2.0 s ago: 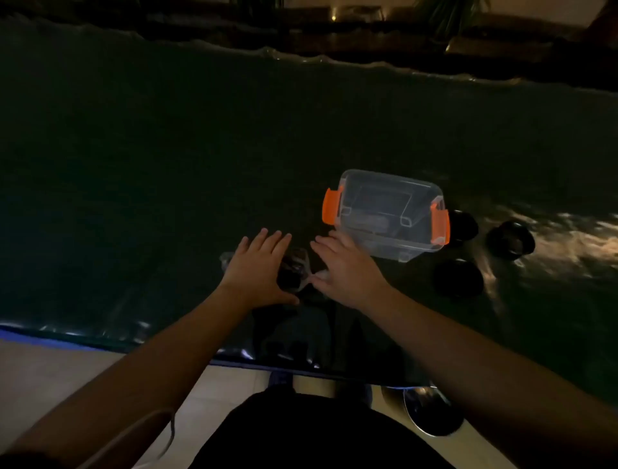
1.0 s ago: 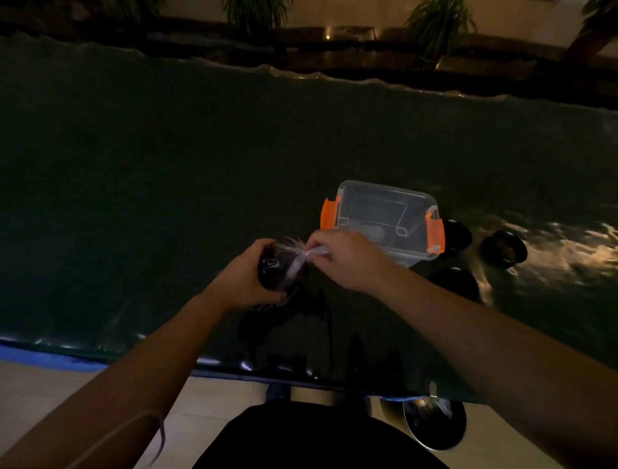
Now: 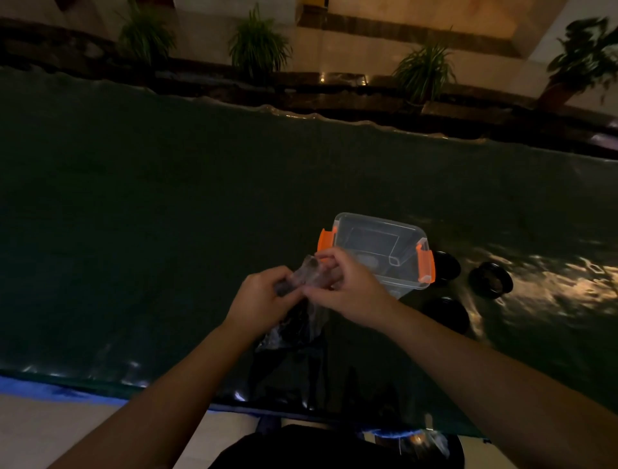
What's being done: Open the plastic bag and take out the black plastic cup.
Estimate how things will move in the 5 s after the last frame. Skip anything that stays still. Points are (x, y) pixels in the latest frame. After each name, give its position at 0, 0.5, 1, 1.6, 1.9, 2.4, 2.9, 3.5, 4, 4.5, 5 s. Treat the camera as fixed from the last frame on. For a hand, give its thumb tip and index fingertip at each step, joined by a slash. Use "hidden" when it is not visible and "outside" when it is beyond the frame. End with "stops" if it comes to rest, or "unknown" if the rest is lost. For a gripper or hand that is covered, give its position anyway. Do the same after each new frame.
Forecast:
clear plastic bag: (297, 309) (304, 311) (303, 306) (296, 316) (288, 301) (316, 287) (324, 322) (327, 328) (309, 321) (303, 318) (302, 317)
stack of black plastic cups: (297, 319) (304, 313) (300, 310) (302, 314) (291, 309) (304, 297) (318, 317) (320, 324) (309, 318) (303, 315) (302, 314)
stack of black plastic cups: (280, 334) (289, 332) (286, 327) (289, 332) (288, 328) (286, 321) (284, 317) (285, 325) (276, 323) stops
left hand: (306, 293)/(303, 290) (286, 284)/(285, 281) (262, 286)/(276, 275) (292, 290)/(298, 267) (296, 351)/(278, 278) (319, 332)/(301, 276) (307, 348)/(309, 285) (316, 347)/(310, 292) (291, 350)/(280, 293) (293, 344)/(284, 298) (298, 338)/(284, 301)
right hand: (304, 291)/(307, 262) (327, 283)/(318, 279) (348, 273)/(337, 264) (309, 291)/(306, 282) (298, 295)/(300, 295) (335, 300)/(322, 285) (359, 330)/(360, 290) (361, 344)/(368, 311) (315, 326)/(328, 298) (301, 319)/(324, 294) (294, 321)/(320, 294)

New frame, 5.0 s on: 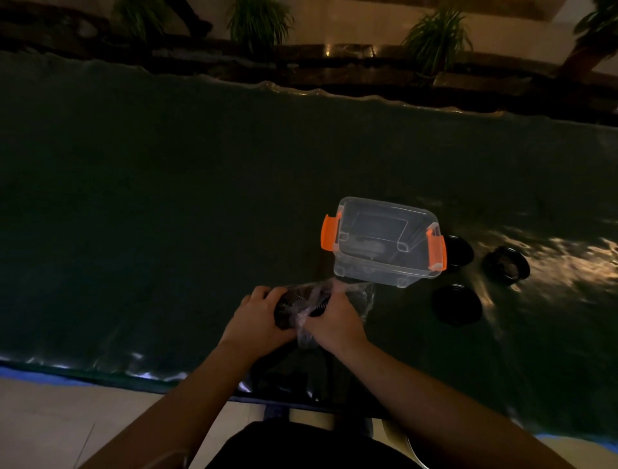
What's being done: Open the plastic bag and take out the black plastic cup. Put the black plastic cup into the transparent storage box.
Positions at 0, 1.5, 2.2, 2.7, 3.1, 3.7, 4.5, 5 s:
clear plastic bag: (305, 308) (304, 304) (320, 308) (338, 312) (328, 314) (326, 317) (327, 315) (317, 314)
stack of black plastic cups: (305, 305) (312, 301) (387, 302) (405, 222) (363, 241) (348, 247) stops
stack of black plastic cups: (276, 311) (281, 312) (289, 307) (295, 305) (281, 312) stops
left hand: (300, 330)/(286, 291) (304, 328)/(287, 288) (305, 316)/(292, 284) (322, 326)/(293, 278) (306, 329)/(274, 277) (299, 337)/(274, 278) (288, 340)/(273, 274) (283, 343)/(272, 280)
right hand: (296, 312)/(324, 284) (296, 311)/(336, 277) (363, 322)/(407, 275) (382, 224)/(435, 196) (343, 236)/(381, 223) (348, 216)/(352, 236) (404, 254)/(394, 264) (341, 319)/(329, 310)

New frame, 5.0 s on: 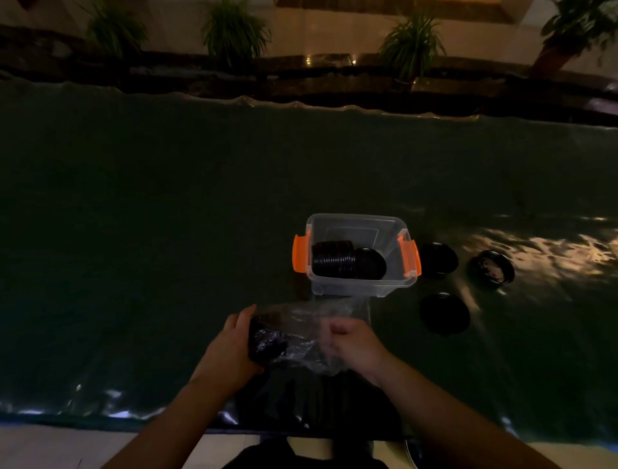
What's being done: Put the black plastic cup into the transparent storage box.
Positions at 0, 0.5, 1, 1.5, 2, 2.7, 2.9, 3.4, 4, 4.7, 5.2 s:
clear plastic bag: (301, 336) (303, 329) (298, 328) (281, 337) (293, 329) (238, 303) (248, 292) (199, 309) stops
stack of black plastic cups: (266, 339) (277, 330) (283, 329) (302, 339) (305, 335) (316, 326) (339, 306) (419, 258) (438, 240) (421, 244) (386, 247)
left hand: (268, 370)/(253, 303) (284, 361)/(271, 302) (284, 349)/(274, 304) (250, 355)/(248, 300) (272, 327)/(276, 306) (189, 318)/(172, 297) (239, 316)/(207, 273) (366, 259)/(368, 240) (370, 276)/(373, 266) (357, 274)/(358, 267) (347, 283)/(353, 265)
right hand: (327, 339)/(314, 331) (266, 334)/(276, 322) (270, 334)/(290, 312) (278, 331)/(302, 304) (277, 349)/(294, 309) (300, 354)/(326, 286) (321, 331)/(352, 272) (396, 278)/(437, 235) (419, 254)/(458, 218) (402, 256)/(435, 224) (367, 255)/(399, 227)

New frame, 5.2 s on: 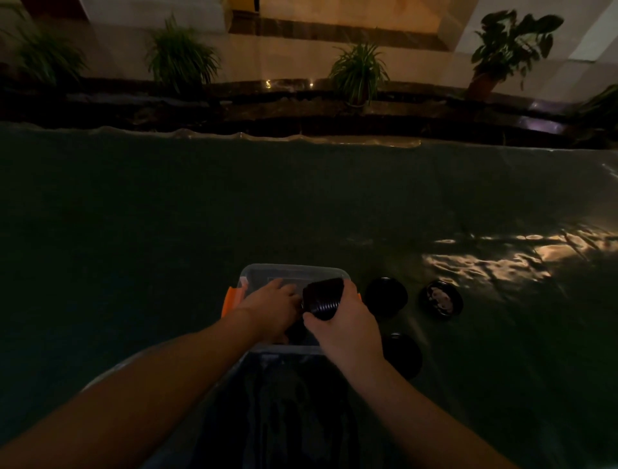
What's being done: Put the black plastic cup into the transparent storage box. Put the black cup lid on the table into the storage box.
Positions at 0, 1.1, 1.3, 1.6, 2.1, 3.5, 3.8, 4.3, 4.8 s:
stack of black plastic cups: (275, 314) (262, 316) stops
stack of black plastic cups: (324, 299) (305, 307) (302, 309) (299, 311) stops
round black cup lid: (441, 300) (441, 300) (441, 300) (441, 300) (441, 300) (440, 296) (434, 292) (383, 289) (388, 296)
left hand: (289, 339)/(297, 315) (281, 334)/(262, 288) (278, 333)/(257, 293) (273, 335)/(253, 299) (277, 335)/(261, 301) (415, 378)/(410, 329) (404, 381)/(389, 335) (404, 382)/(373, 329) (407, 382)/(375, 331)
right hand: (304, 312)/(337, 276) (279, 332)/(308, 290) (279, 341)/(305, 290) (277, 343)/(299, 293) (292, 342)/(303, 293) (432, 307)/(445, 272) (429, 305)/(436, 271) (381, 309)/(384, 268) (388, 319)/(390, 272)

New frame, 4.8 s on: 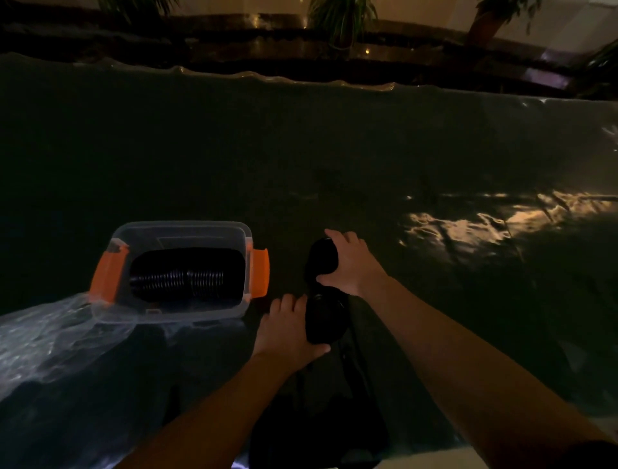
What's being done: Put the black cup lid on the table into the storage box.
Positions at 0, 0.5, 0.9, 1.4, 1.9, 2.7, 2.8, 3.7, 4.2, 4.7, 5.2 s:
clear plastic bag: (53, 338) (53, 338) (53, 338) (53, 338) (53, 338) (53, 338) (53, 338) (53, 338) (53, 338) (53, 338) (129, 320)
round black cup lid: (325, 256) (319, 322) (305, 331) (300, 324) (253, 267) (221, 251) (217, 251) hidden hidden hidden hidden
round black cup lid: (323, 263) (318, 325) (305, 332) (299, 325) (254, 265) (222, 254) (219, 253) hidden hidden hidden hidden
round black cup lid: (324, 318) (315, 332) (302, 336) (295, 328) (247, 266) (215, 257) (211, 256) hidden hidden hidden hidden
left hand: (329, 347)/(304, 293) (321, 352)/(305, 304) (314, 368)/(296, 311) (313, 366)/(294, 307) (232, 308)/(225, 261) (234, 291)/(231, 252) (231, 292)/(229, 251) (226, 290)/(224, 245) (198, 288)/(198, 251) (120, 289)/(117, 240) (2, 366)/outside
right hand: (318, 280)/(327, 229) (310, 353)/(317, 295) (308, 334)/(309, 312) (286, 331)/(285, 328) (234, 280)/(243, 282) (214, 266)/(217, 272) (211, 268)/(212, 277) (214, 283)/(227, 258) (210, 279)/(210, 278) (179, 285)/(189, 224) (55, 347)/(40, 297)

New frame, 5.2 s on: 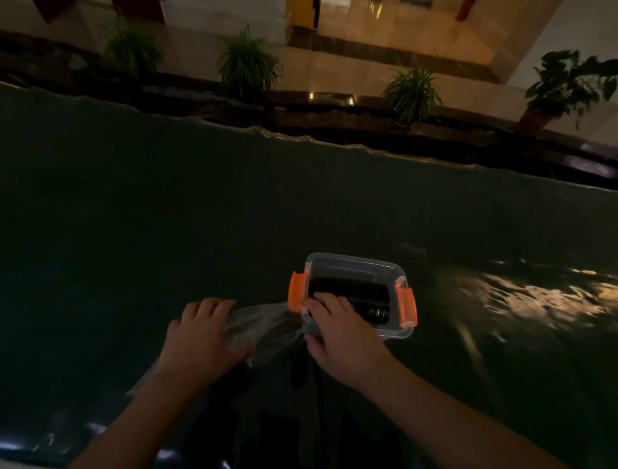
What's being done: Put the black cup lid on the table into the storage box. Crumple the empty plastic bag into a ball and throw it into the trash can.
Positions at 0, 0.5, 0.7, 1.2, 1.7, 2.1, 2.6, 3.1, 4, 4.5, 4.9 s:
clear plastic bag: (241, 334) (218, 338) (207, 332) (246, 308) (341, 290) (380, 298) (387, 348) (377, 353) (340, 327) (339, 339) (341, 329)
left hand: (255, 343)/(234, 299) (194, 325)/(198, 329) (169, 321)/(183, 323) (188, 278)/(221, 298) (327, 285)/(342, 295) (377, 344)/(393, 321) (376, 299)/(393, 316) (373, 424)/(366, 331) (356, 346)/(358, 321) (326, 320)/(339, 343) (360, 362)/(352, 311)
right hand: (304, 334)/(299, 296) (259, 329)/(267, 308) (256, 300)/(284, 260) (312, 230)/(309, 246) (415, 320)/(401, 320) (503, 332)/(487, 328) (514, 339)/(496, 356) (440, 361)/(439, 313) (400, 366)/(376, 342) (421, 325)/(387, 340) (366, 360)/(385, 293)

